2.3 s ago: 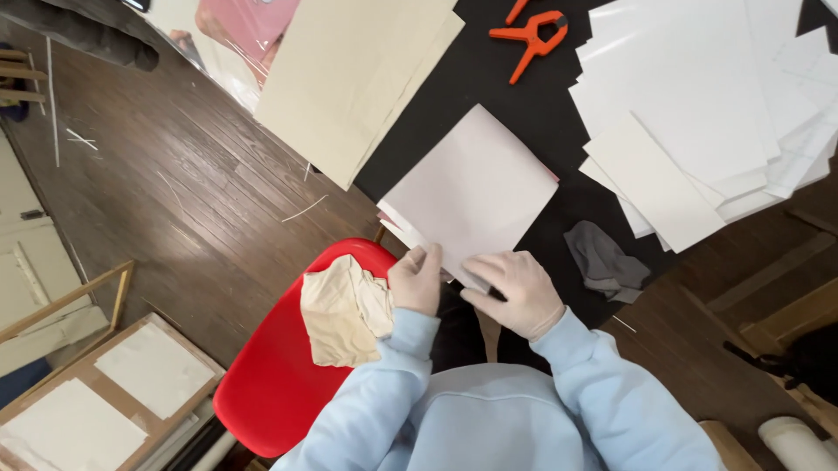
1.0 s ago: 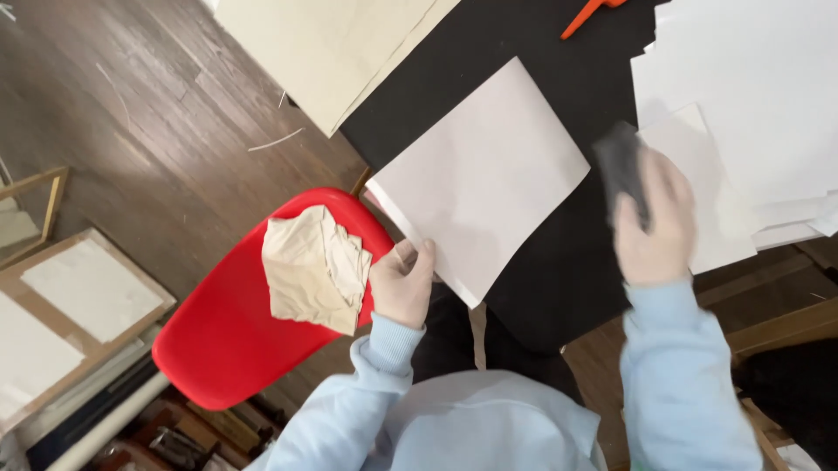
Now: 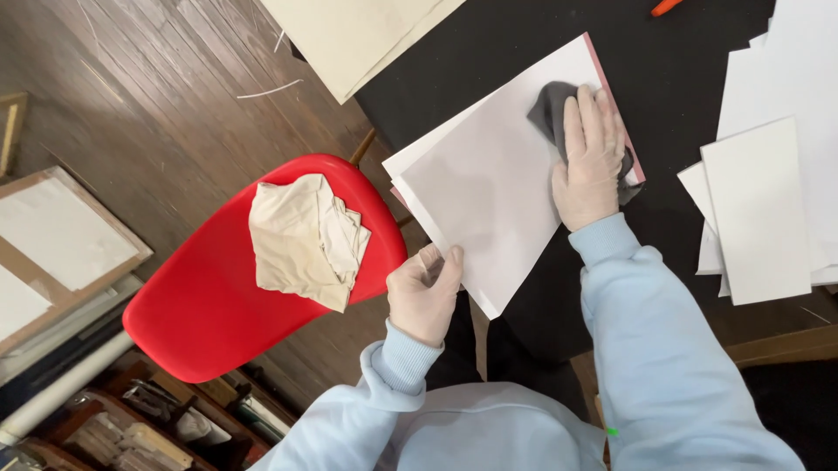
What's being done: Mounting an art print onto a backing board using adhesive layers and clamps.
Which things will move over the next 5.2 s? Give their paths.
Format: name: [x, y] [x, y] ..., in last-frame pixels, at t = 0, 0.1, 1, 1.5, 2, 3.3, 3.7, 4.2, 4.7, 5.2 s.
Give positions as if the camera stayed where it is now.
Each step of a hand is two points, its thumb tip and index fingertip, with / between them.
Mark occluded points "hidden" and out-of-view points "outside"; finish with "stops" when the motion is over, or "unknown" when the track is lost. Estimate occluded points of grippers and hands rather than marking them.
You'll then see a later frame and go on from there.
dark grey cloth: [566, 120] [563, 124] [579, 95] [558, 122] [530, 154] [611, 261] [611, 262] [630, 173] [600, 153] [599, 156]
white release paper sheet: [504, 177] [508, 180] [510, 178] [520, 171] [557, 156] [537, 172] [538, 169] [540, 176] [539, 180] [540, 185]
left hand: [458, 252]/[463, 243] [459, 253]/[464, 245] [458, 245]/[461, 244] [472, 243]/[473, 237] [482, 225]/[479, 214] [471, 235]/[467, 226] [470, 237]/[465, 224] [470, 238]/[463, 221] [469, 230]/[463, 226] [459, 228]/[456, 235]
right hand: [570, 160]/[572, 102] [569, 160]/[569, 101] [571, 136]/[552, 93] [554, 156]/[530, 115] [529, 181]/[498, 152] [608, 259]/[605, 187] [611, 264]/[608, 188] [626, 195]/[614, 156] [585, 181]/[573, 148] [585, 183]/[571, 151]

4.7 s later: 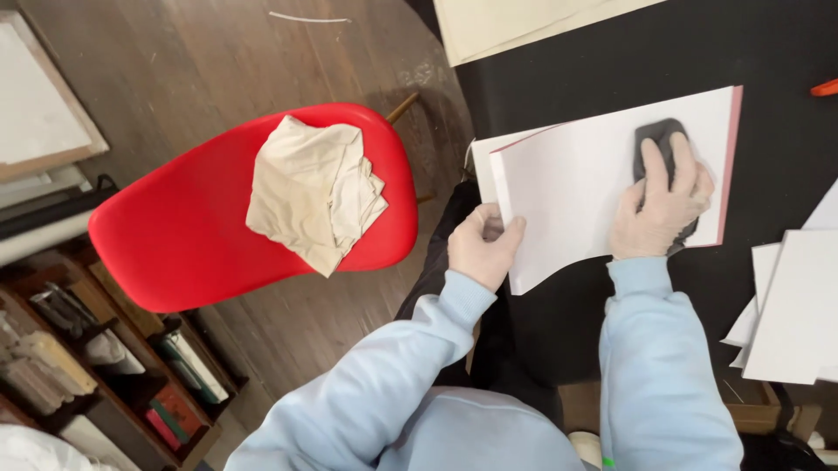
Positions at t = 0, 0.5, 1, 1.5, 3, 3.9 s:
dark grey cloth: [664, 164] [659, 166] [642, 165] [570, 174] [533, 242] [624, 355]
white release paper sheet: [609, 183] [599, 186] [607, 189] [622, 196] [603, 171] [616, 182]
left hand: [519, 221]/[508, 215] [498, 215]/[492, 221] [502, 218]/[495, 226] [508, 215]/[501, 219] [485, 176]/[473, 172] [462, 193]/[453, 185]
right hand: [643, 189]/[642, 153] [642, 191]/[637, 155] [620, 186]/[626, 149] [556, 196]/[550, 154] [497, 261]/[470, 245] [628, 333]/[614, 316]

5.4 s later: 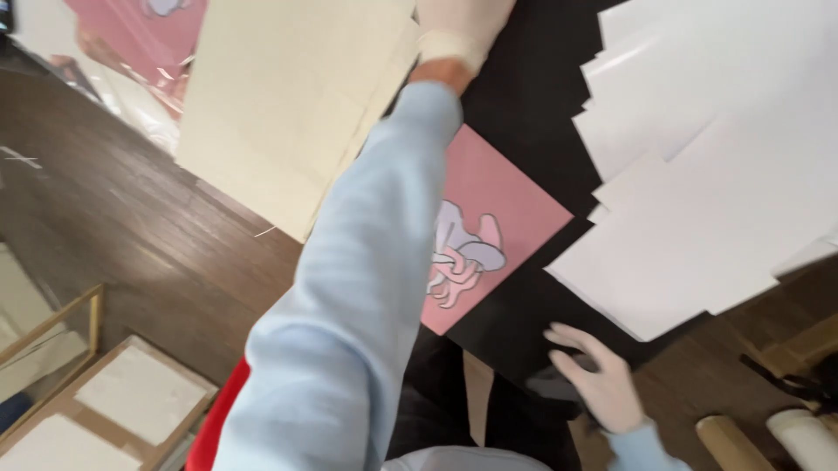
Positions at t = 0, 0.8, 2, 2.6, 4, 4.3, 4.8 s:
dark grey cloth: [555, 387] [555, 387] [477, 244] [544, 187] [496, 146] [499, 143] [478, 89]
large cream paper sheet: hidden [269, 108] [500, 177] stops
right hand: [562, 358]/[559, 332] [498, 313]/[497, 292] [474, 268]/[461, 244] [539, 209]/[532, 178] [492, 156]/[477, 124] [498, 157]/[490, 130] [485, 108]/[461, 75]

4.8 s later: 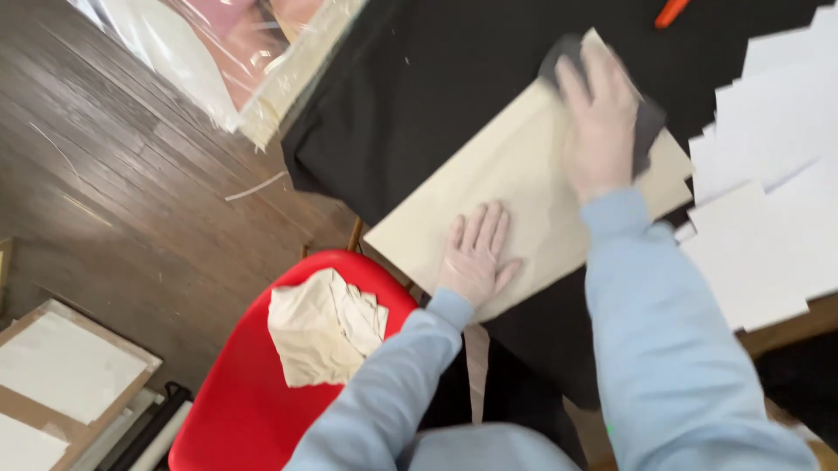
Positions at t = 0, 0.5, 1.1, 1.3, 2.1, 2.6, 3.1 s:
dark grey cloth: [602, 98] [556, 137] [605, 158] [587, 184] [657, 219] [541, 290] [598, 261]
left hand: [520, 266]/[503, 214] [516, 264]/[503, 213] [511, 261]/[492, 209] [507, 263]/[489, 212] [625, 207]/[635, 162] [606, 207]/[657, 165] [603, 216]/[660, 175]
right hand: [579, 117]/[562, 77] [545, 151]/[521, 116] [579, 163]/[571, 126] [568, 190]/[573, 164] [578, 214]/[586, 198] [510, 309]/[490, 282] [575, 283]/[565, 257]

